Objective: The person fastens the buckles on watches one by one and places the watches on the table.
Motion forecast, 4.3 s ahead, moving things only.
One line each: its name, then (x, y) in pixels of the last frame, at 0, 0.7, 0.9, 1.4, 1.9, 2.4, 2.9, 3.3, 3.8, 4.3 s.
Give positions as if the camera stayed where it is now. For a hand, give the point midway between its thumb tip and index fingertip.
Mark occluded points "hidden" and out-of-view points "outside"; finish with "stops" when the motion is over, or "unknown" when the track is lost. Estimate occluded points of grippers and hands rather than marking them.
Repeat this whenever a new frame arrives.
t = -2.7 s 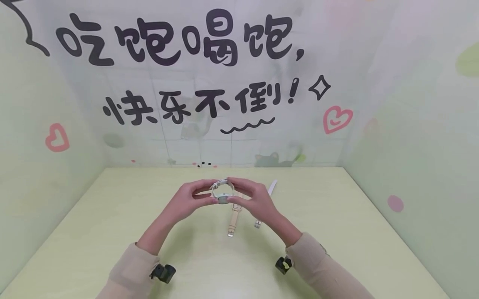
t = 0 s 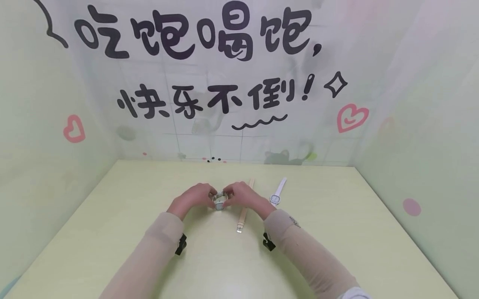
beige watch: (244, 211) (244, 211) (244, 211) (244, 211) (244, 211) (248, 205) (246, 204) (246, 200) (252, 194) (254, 188)
left hand: (210, 201) (218, 195) (222, 195) (233, 200) (238, 210) (239, 215) (238, 219) (238, 216) (237, 208) (239, 199)
right hand: (216, 199) (229, 190) (233, 189) (241, 187) (245, 187) (245, 188) (243, 187) (245, 183) (252, 174) (254, 167)

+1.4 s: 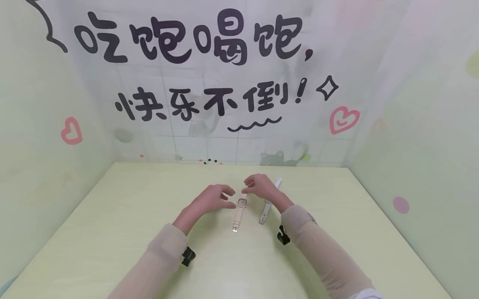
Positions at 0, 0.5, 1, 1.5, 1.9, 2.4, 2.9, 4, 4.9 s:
beige watch: (242, 203) (242, 203) (242, 203) (241, 202) (241, 199) (246, 192) (248, 186) (244, 181) (242, 183)
left hand: (229, 199) (234, 210) (235, 215) (233, 218) (234, 215) (233, 207) (234, 199) (223, 180) (215, 170)
right hand: (236, 187) (241, 187) (241, 188) (239, 188) (240, 183) (248, 174) (248, 167) (245, 167) (240, 172)

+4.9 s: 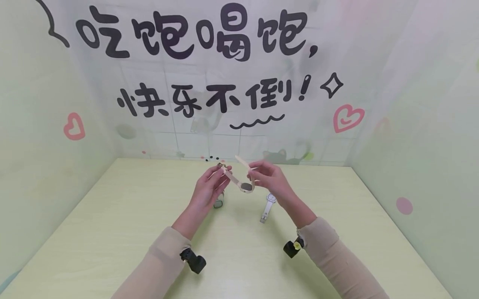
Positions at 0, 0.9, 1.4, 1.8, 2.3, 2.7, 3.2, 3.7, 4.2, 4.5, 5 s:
beige watch: (244, 181) (241, 181) (241, 182) (240, 183) (242, 184) (240, 185) (235, 188) (237, 187) (239, 181) (241, 180) (238, 184)
left hand: (217, 167) (218, 167) (221, 169) (223, 171) (224, 172) (225, 173) (230, 175) (234, 181) (232, 184) (233, 183) (232, 180)
right hand: (242, 170) (237, 174) (236, 175) (236, 175) (235, 177) (234, 177) (230, 173) (236, 173) (241, 169) (240, 174) (240, 174)

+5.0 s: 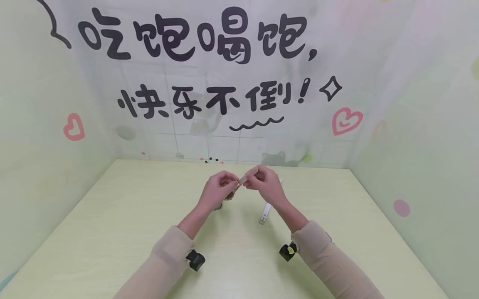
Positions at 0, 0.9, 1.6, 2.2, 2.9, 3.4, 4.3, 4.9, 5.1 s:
right hand: (240, 176) (235, 181) (234, 181) (235, 175) (235, 176) (237, 179) stops

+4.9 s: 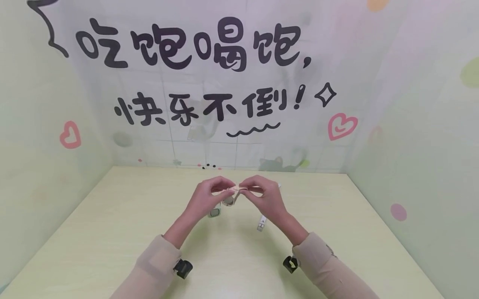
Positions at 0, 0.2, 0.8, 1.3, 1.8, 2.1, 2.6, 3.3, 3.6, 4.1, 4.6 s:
left hand: (228, 188) (227, 189) (225, 192) (218, 192) (224, 190) (225, 191) (223, 190) (225, 191) (226, 191) (224, 186) (220, 182)

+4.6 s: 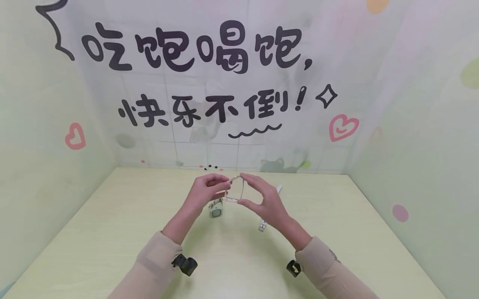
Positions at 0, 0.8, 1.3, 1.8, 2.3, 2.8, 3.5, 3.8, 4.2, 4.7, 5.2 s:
beige watch: (234, 191) (237, 189) (238, 190) (236, 191) (234, 192) (235, 196) (233, 204) (232, 205) stops
left hand: (222, 182) (224, 184) (224, 187) (223, 187) (221, 188) (224, 193) (223, 202) (221, 204) (222, 205) (224, 204) (228, 204)
right hand: (233, 188) (235, 185) (237, 185) (234, 187) (231, 189) (231, 192) (229, 200) (228, 202) (228, 204) (233, 200) (240, 198)

